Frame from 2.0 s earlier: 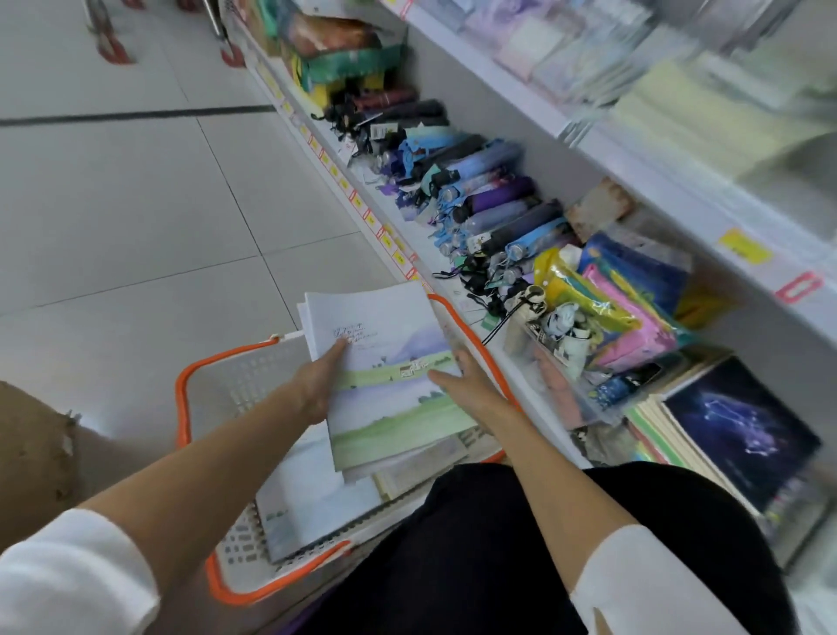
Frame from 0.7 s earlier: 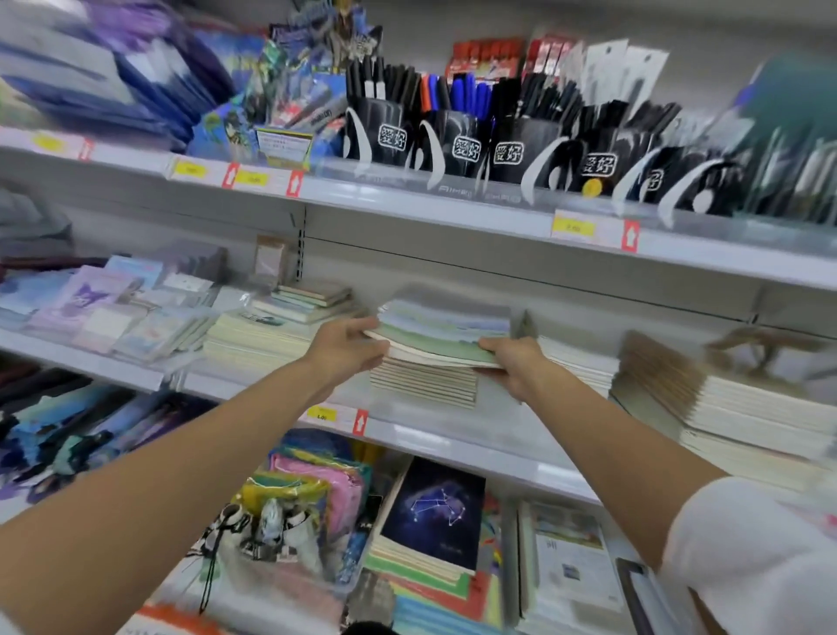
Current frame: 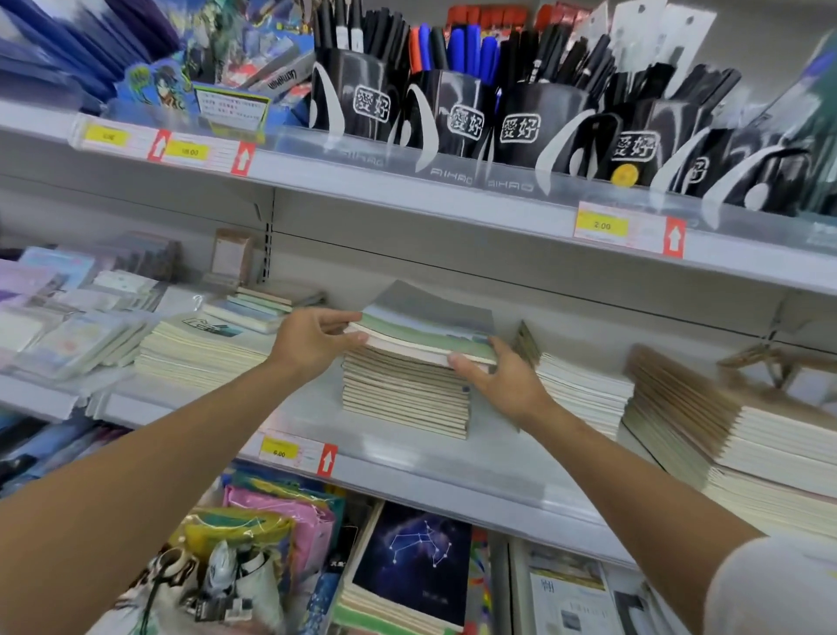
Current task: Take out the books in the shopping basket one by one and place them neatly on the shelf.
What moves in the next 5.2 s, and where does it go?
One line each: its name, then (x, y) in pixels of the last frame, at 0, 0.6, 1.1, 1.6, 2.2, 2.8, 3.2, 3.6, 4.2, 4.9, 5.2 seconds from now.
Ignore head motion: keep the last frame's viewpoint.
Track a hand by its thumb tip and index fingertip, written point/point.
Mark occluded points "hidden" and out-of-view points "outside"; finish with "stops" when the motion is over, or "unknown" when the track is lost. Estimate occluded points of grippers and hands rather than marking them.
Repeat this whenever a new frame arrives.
left hand: (368, 335)/(360, 315) (371, 322)/(365, 307) (359, 337)/(356, 306) (247, 413)/(230, 420) outside outside outside outside outside outside outside
right hand: (449, 353)/(479, 341) (452, 341)/(485, 330) (442, 346)/(483, 329) (352, 384)/(363, 367) outside outside outside outside outside outside outside

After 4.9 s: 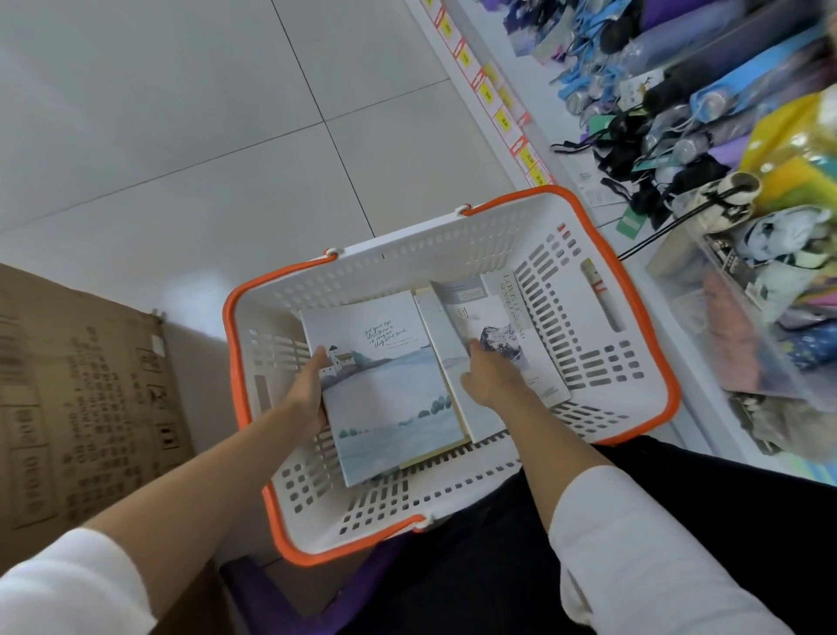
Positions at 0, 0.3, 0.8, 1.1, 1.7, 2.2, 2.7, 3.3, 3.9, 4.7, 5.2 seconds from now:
pale blue lake notebook: (385, 386) (359, 393) (329, 342) hidden hidden hidden hidden hidden hidden hidden hidden
grey mountain cover notebook: (494, 351) (413, 360) (396, 386) (424, 341) outside hidden hidden hidden hidden hidden hidden
left hand: (328, 353)/(347, 371) (335, 350)/(369, 373) (371, 385)/(375, 373) (388, 324)/(400, 323) (816, 181)/(794, 163) unknown
right hand: (465, 373)/(474, 347) (387, 387)/(386, 373) (443, 357)/(479, 336) (492, 374)/(483, 363) outside unknown

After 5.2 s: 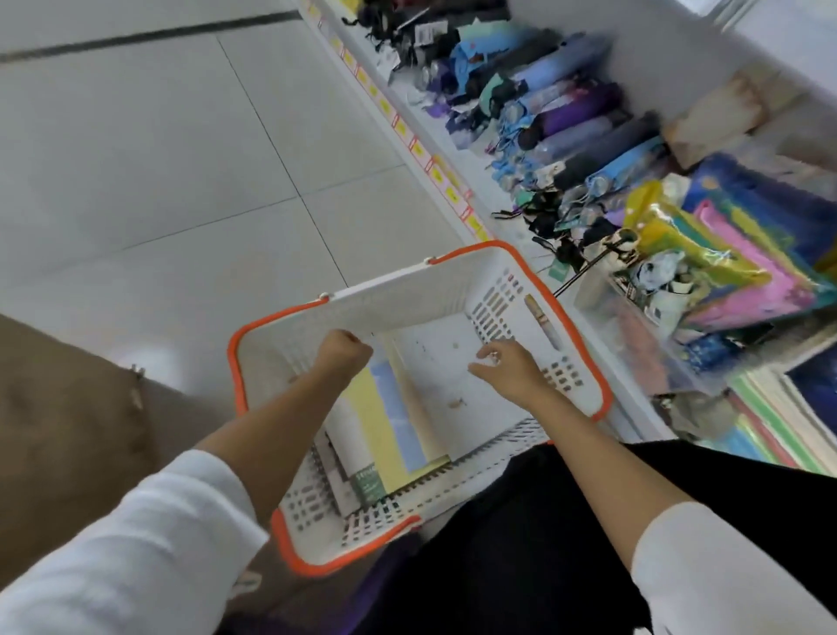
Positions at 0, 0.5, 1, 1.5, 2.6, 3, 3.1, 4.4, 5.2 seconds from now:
white notebooks with small gold motif: (451, 384) (451, 384) (451, 383) (448, 376) (796, 209) hidden hidden hidden hidden
left hand: (363, 358)/(362, 359) (396, 393)/(403, 391) (442, 381)/(418, 379) (422, 358)/(424, 356) (695, 120)/(701, 165) outside unknown
right hand: (469, 367)/(479, 362) (477, 378)/(480, 368) (482, 391)/(480, 371) (500, 372)/(501, 372) outside unknown

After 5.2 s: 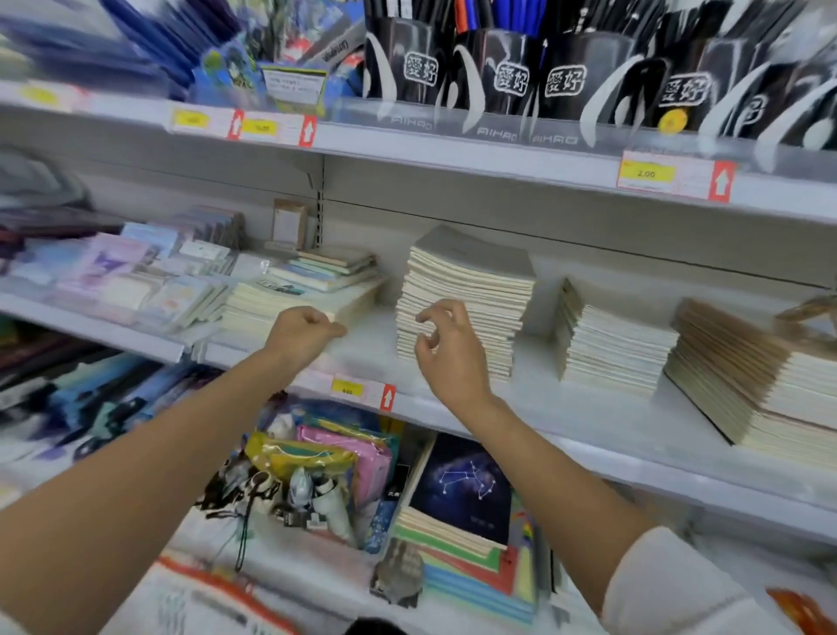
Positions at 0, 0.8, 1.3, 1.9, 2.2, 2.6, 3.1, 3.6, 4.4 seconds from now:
blue and yellow notebooks: outside outside outside outside outside outside outside outside (446, 306)
left hand: (343, 334)/(328, 336) outside outside outside outside outside outside outside (372, 284)/(382, 277)
right hand: (420, 338)/(418, 323) outside outside outside outside outside outside (174, 605)/(167, 605) (518, 316)/(503, 305)

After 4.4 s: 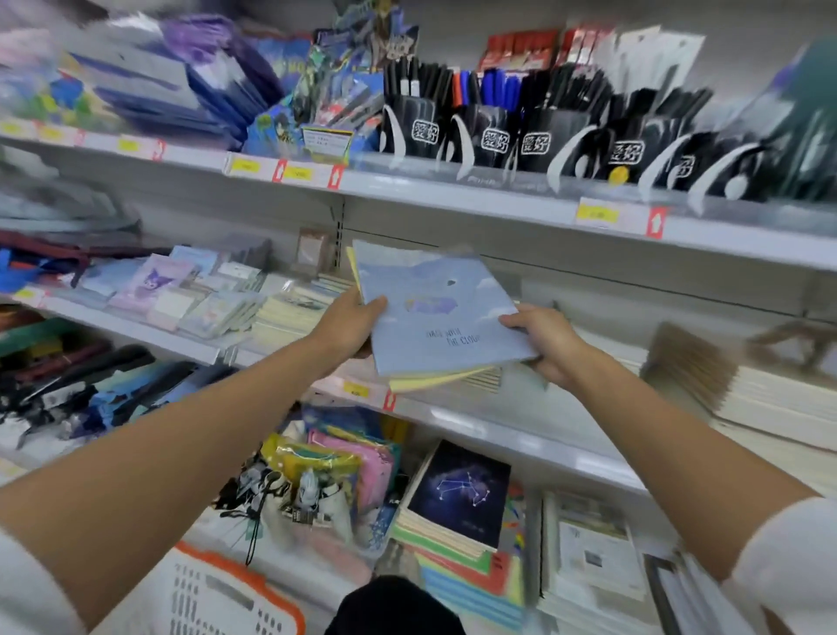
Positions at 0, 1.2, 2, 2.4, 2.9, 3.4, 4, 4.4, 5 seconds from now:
blue and yellow notebooks: (438, 312) (473, 272) (469, 270) (474, 276) stops
left hand: (383, 296)/(391, 291) (442, 275)/(426, 263) (423, 292)/(417, 287) (271, 369)/(262, 374) (16, 630)/outside outside outside outside outside
right hand: (501, 326)/(490, 317) (496, 294)/(513, 287) (491, 295)/(512, 275) (334, 372)/(336, 356) (141, 619)/(159, 584) outside outside outside outside

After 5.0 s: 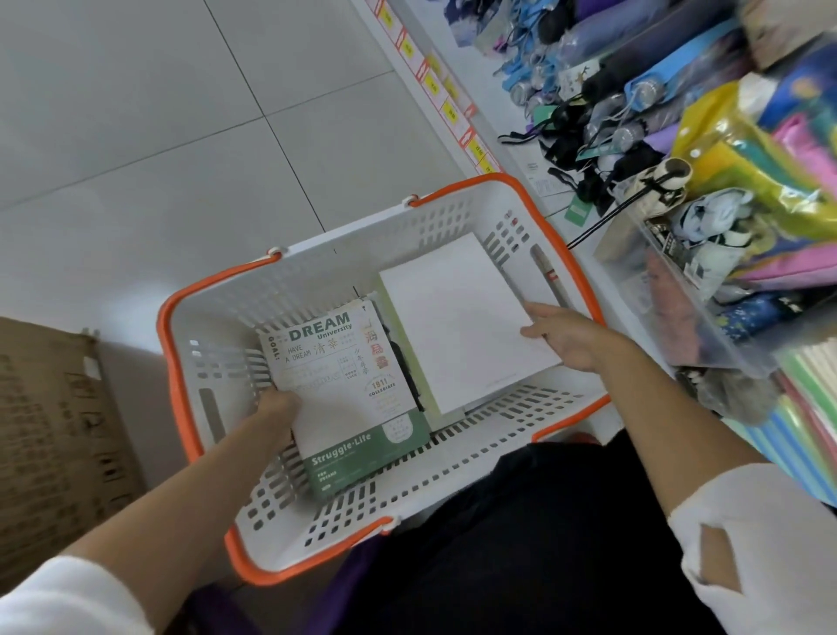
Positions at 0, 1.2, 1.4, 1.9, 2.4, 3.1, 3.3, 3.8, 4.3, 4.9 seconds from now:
green and white DREAM notebook: (345, 395) (548, 425) (692, 421) hidden hidden hidden hidden hidden hidden hidden
white notebook with pale green spine: (464, 325) (554, 319) (723, 287) hidden hidden hidden hidden hidden hidden hidden
left hand: (294, 406)/(301, 393) (484, 275)/(471, 286) (613, 220)/(583, 212) unknown
right hand: (519, 335)/(505, 314) (654, 336)/(654, 305) outside unknown

